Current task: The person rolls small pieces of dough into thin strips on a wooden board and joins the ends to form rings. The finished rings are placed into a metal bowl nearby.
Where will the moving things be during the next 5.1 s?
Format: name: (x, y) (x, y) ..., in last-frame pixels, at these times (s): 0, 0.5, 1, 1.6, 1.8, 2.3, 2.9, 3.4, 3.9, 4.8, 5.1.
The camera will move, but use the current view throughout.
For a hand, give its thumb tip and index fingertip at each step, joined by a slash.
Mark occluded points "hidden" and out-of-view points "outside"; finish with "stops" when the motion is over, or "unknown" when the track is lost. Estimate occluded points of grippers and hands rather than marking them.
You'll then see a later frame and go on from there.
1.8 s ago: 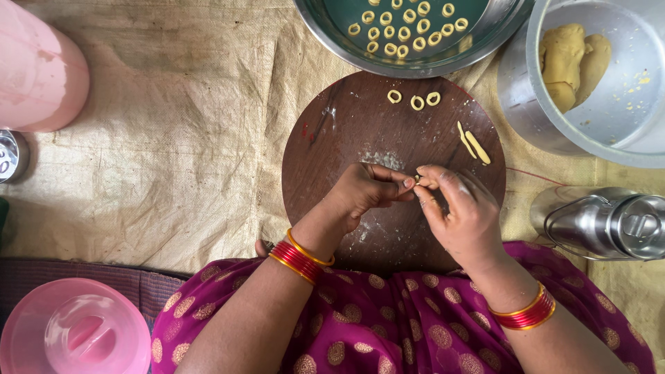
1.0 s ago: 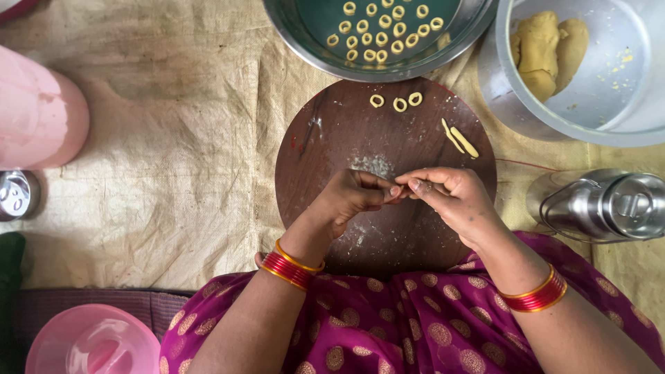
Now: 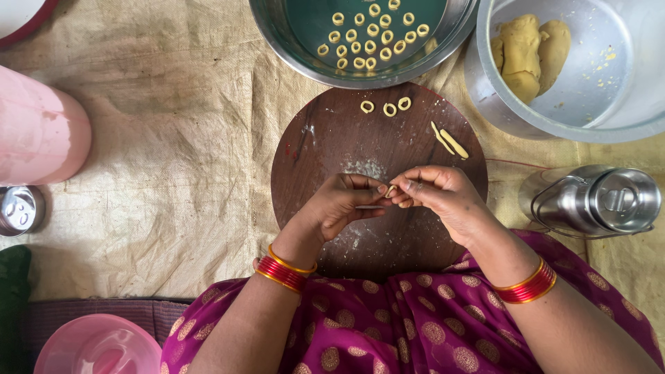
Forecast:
small dough ring: (391, 191) (389, 191) (397, 151) (347, 116) stops
thin piece of dough: (442, 138) (442, 138) (442, 138) (442, 138) (442, 138) (442, 138) (448, 131) (396, 169) (382, 194) (383, 200) (383, 202)
left hand: (382, 191)/(387, 190) (380, 185)/(386, 187) (366, 194)/(354, 194) (368, 194)/(346, 192) (366, 193)/(348, 192) (363, 194)/(342, 196) (362, 190)/(343, 193) (359, 188)/(340, 192) (343, 179)/(326, 180) (335, 180)/(322, 183) (334, 180)/(322, 181)
right hand: (406, 184)/(395, 183) (400, 190)/(394, 187) (397, 151)/(399, 146) (348, 110)/(349, 108) (356, 112)/(363, 111) (489, 145)/(484, 140) (450, 144)/(456, 143) (409, 173)/(409, 167) (385, 219)/(389, 175) (367, 205)/(382, 153) (379, 249)/(392, 190)

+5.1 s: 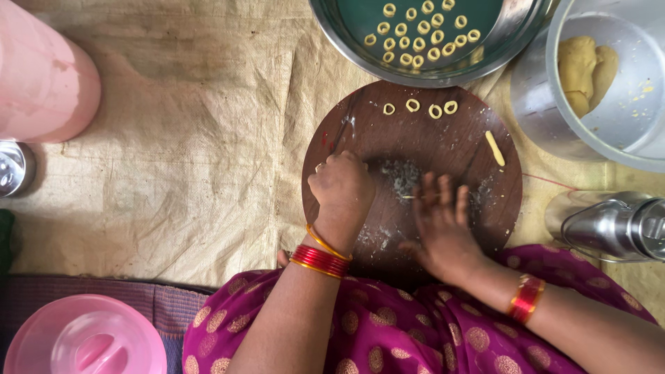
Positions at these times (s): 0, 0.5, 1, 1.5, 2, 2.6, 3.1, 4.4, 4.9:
thin piece of dough: (412, 196) (411, 199) (414, 203) (421, 198) (416, 204) (420, 205) (423, 191) (441, 213) (439, 193)
left hand: (364, 169)/(349, 169) (362, 170)/(348, 170) (362, 171)/(348, 170) (360, 169)/(344, 169) (359, 172)/(345, 171) (359, 172)/(345, 170) (359, 171)/(345, 173) (355, 173)/(343, 172) (388, 178)/(394, 180)
right hand: (401, 243)/(421, 186) (383, 243)/(402, 186) (401, 248)/(420, 198) (392, 239)/(410, 190) (396, 250)/(420, 201) (404, 243)/(428, 203) (408, 222)/(430, 183) (449, 219)/(449, 210) (451, 195)/(444, 195)

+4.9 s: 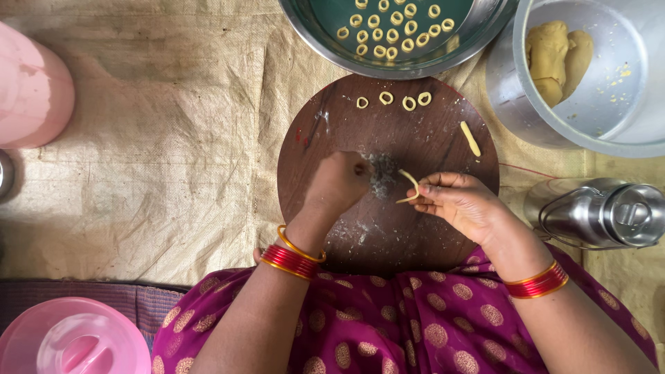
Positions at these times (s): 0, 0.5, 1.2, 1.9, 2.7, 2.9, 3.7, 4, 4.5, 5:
thin piece of dough: (416, 186) (419, 175) (391, 180) (388, 186) (385, 208) (401, 193) (403, 195) (393, 197) (390, 187) (388, 189)
left hand: (364, 173)/(370, 175) (410, 203)/(411, 191) (364, 188)/(370, 184) (363, 192)/(372, 187) (358, 185)/(355, 181) (353, 173)/(350, 173) (351, 169)/(342, 173) (350, 168)/(340, 173) stops
right hand: (426, 188)/(421, 188) (430, 176)/(427, 175) (415, 181)/(407, 166) (406, 182)/(406, 177) (396, 227)/(395, 193) (363, 265)/(377, 203) (363, 267)/(377, 210) (372, 258)/(390, 200) (376, 244)/(392, 190) (380, 239)/(392, 184)

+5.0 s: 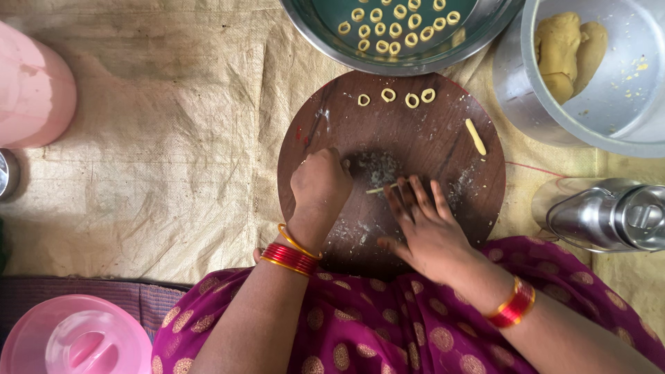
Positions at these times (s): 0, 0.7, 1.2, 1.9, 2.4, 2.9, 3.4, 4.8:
thin piece of dough: (387, 187) (379, 162) (378, 160) (379, 158) (382, 165) (381, 162) (381, 163) (427, 168)
left hand: (347, 164)/(335, 168) (341, 164)/(331, 169) (336, 168)/(332, 169) (341, 165)/(333, 168) (342, 166)/(333, 168) (346, 173)/(356, 167) (349, 174)/(357, 169) (404, 192)/(410, 181)
right hand: (378, 238)/(390, 181) (377, 201)/(390, 151) (363, 206)/(368, 156) (358, 210)/(361, 162) (378, 208)/(387, 160) (404, 168)/(401, 153) (404, 167)/(403, 161) (448, 149)/(431, 151)

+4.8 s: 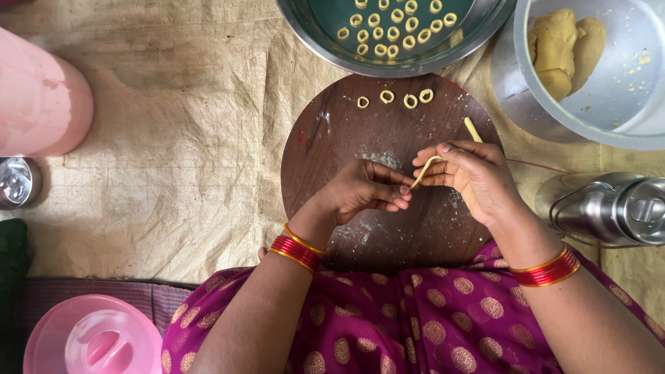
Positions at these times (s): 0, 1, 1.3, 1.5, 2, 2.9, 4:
thin piece of dough: (424, 169) (416, 162) (405, 166) (403, 166) (401, 167) (402, 176) (408, 172)
left hand: (401, 193)/(409, 183) (398, 190)/(405, 179) (398, 173)/(399, 169) (394, 166)/(397, 166) (397, 169)/(399, 162) (398, 184)/(397, 182) (398, 171)/(398, 179)
right hand: (444, 150)/(428, 153) (419, 169)/(414, 155) (412, 178)/(412, 163) (406, 178)/(414, 162) (405, 180)/(420, 151) (409, 185)/(417, 144) (420, 165)/(404, 168)

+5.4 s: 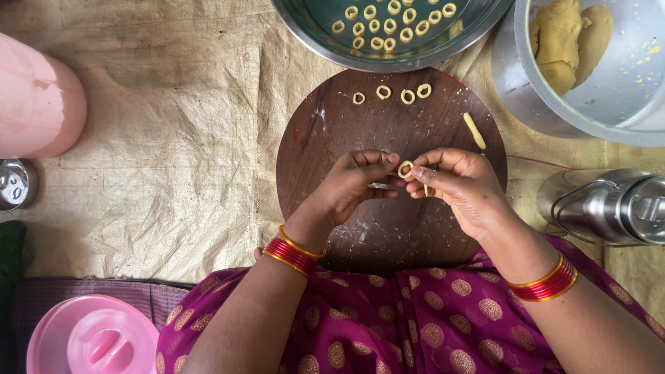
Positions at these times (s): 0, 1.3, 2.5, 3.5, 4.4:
thin piece of dough: (405, 169) (407, 179) (331, 127) stops
left hand: (395, 158)/(403, 170) (398, 174)/(401, 177) (327, 135)/(329, 132) (396, 176)/(388, 177) (367, 170)/(357, 174)
right hand: (419, 170)/(414, 168) (415, 178)/(412, 169) (430, 160)/(420, 160) (439, 161)/(434, 146) (475, 131)/(485, 95)

